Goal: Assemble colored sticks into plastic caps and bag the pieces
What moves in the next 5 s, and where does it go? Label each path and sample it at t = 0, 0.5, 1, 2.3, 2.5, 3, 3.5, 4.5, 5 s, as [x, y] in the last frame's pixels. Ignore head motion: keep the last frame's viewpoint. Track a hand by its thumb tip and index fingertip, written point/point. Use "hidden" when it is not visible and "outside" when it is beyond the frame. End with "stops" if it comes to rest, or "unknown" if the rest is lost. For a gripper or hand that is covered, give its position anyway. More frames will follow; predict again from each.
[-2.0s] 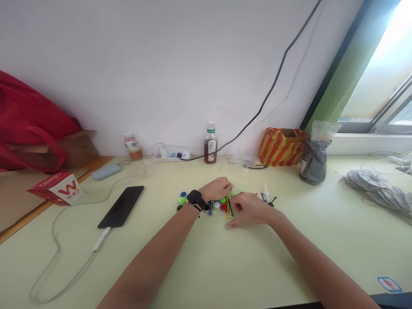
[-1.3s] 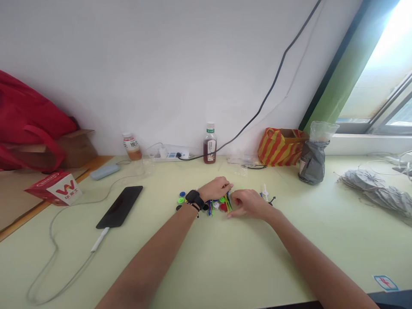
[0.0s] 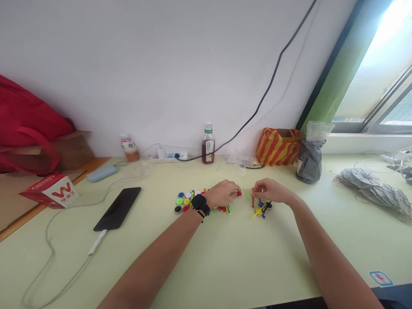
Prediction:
blue plastic cap: [263, 209] [264, 209] [263, 191] [244, 184] [243, 183] [241, 202] [234, 201] stops
blue plastic stick: [264, 214] [263, 218] [258, 196] [245, 190] [244, 188] [248, 189] stops
yellow plastic cap: [259, 211] [259, 211] [259, 211] [259, 211] [259, 211] [259, 211] [256, 210] [244, 205] [240, 201]
yellow plastic stick: [256, 215] [256, 215] [256, 215] [256, 215] [256, 215] [256, 215] [253, 207] [250, 192] [247, 200]
black plastic cap: [268, 205] [268, 205] [268, 205] [268, 205] [268, 205] [268, 205] [268, 205] [268, 205] [262, 194]
left hand: [235, 193]/[242, 196] [238, 189]/[242, 189] [244, 187]/[246, 188] [244, 183]/[248, 181] [245, 188]/[247, 185] [241, 207]/[242, 205] [238, 193]/[241, 194] [244, 211]/[242, 208] [242, 196]/[243, 193]
right hand: [253, 197]/[257, 198] [264, 204]/[262, 205] [263, 189]/[267, 191] [245, 185]/[240, 181] [245, 184]/[244, 181] [249, 188]/[249, 187] [258, 215]/[259, 212] [248, 187]/[248, 186] [262, 198]/[261, 197]

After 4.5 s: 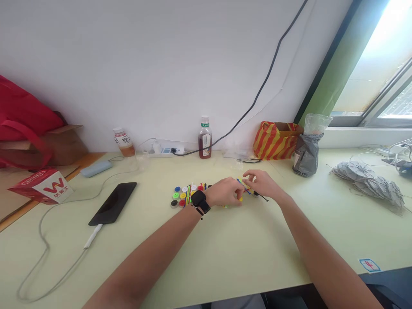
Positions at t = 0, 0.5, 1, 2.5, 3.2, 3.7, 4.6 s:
white plastic cap: hidden hidden hidden [241, 178] [239, 192] [238, 201] [237, 200]
yellow plastic stick: [246, 185] [243, 196] stops
black plastic cap: [256, 193] [258, 186] [244, 180] [231, 202] stops
black plastic stick: [263, 197] [263, 192] [249, 185] [246, 207] stops
left hand: [240, 204]/[238, 201] [238, 189]/[239, 186] [246, 189]/[243, 188] [243, 186]/[243, 184] [243, 210]/[243, 202] [242, 202]/[242, 194] [208, 171]/[207, 167]
right hand: [245, 181]/[245, 180] [258, 191]/[257, 190] [246, 184]/[244, 184] [244, 185]/[243, 182] [247, 185]/[253, 182] [241, 188]/[243, 184] [239, 186]/[238, 185]

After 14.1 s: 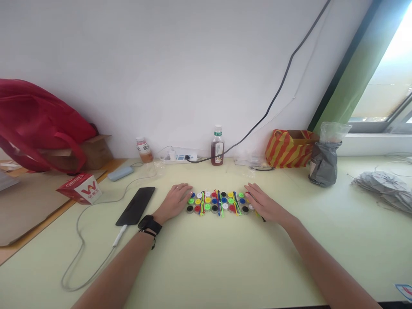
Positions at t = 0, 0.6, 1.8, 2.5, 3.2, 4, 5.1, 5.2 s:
white plastic cap: [251, 207] [251, 207] [251, 207] [251, 207] [251, 207] [251, 207] [244, 203] [233, 207]
white plastic stick: hidden hidden [261, 207] [261, 207] hidden hidden hidden [238, 205]
left hand: [192, 193]/[194, 189] [191, 193]/[194, 189] [191, 193]/[194, 189] [191, 193]/[194, 189] [191, 193]/[194, 189] [192, 193]/[194, 189] [204, 194]/[207, 188] [212, 201]/[217, 196]
right hand: [247, 196]/[245, 187] [250, 194]/[247, 185] [259, 189]/[258, 193] [254, 194]/[253, 197] [262, 204]/[264, 207] [264, 192]/[260, 186] [240, 204]/[244, 207] [233, 208]/[236, 210]

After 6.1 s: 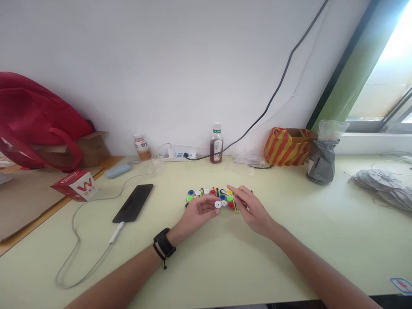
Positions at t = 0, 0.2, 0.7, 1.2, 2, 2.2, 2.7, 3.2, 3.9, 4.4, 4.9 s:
white plastic cap: [218, 204] [219, 207] [221, 210] [220, 213] [221, 207] [220, 206] [223, 211] [230, 200] [267, 187] hidden hidden
white plastic stick: [232, 206] [231, 208] [229, 211] [225, 210] [223, 215] [223, 215] [226, 220] [230, 201] [263, 184] hidden hidden
left hand: [222, 212]/[222, 203] [224, 215]/[225, 204] [223, 214]/[226, 208] [221, 218]/[224, 216] [220, 210]/[219, 205] [220, 209]/[218, 205] [223, 217]/[220, 211] [222, 212]/[220, 207] [219, 210]/[219, 211] [220, 218]/[224, 215] [219, 218]/[222, 220]
right hand: [237, 200]/[226, 187] [230, 208]/[221, 200] [226, 213]/[230, 214] [228, 212]/[227, 209] [233, 203]/[228, 188] [233, 202]/[243, 224] [223, 214]/[227, 217] [233, 200]/[232, 204] [269, 189]/[268, 192] [256, 197]/[256, 200] [259, 206]/[256, 206]

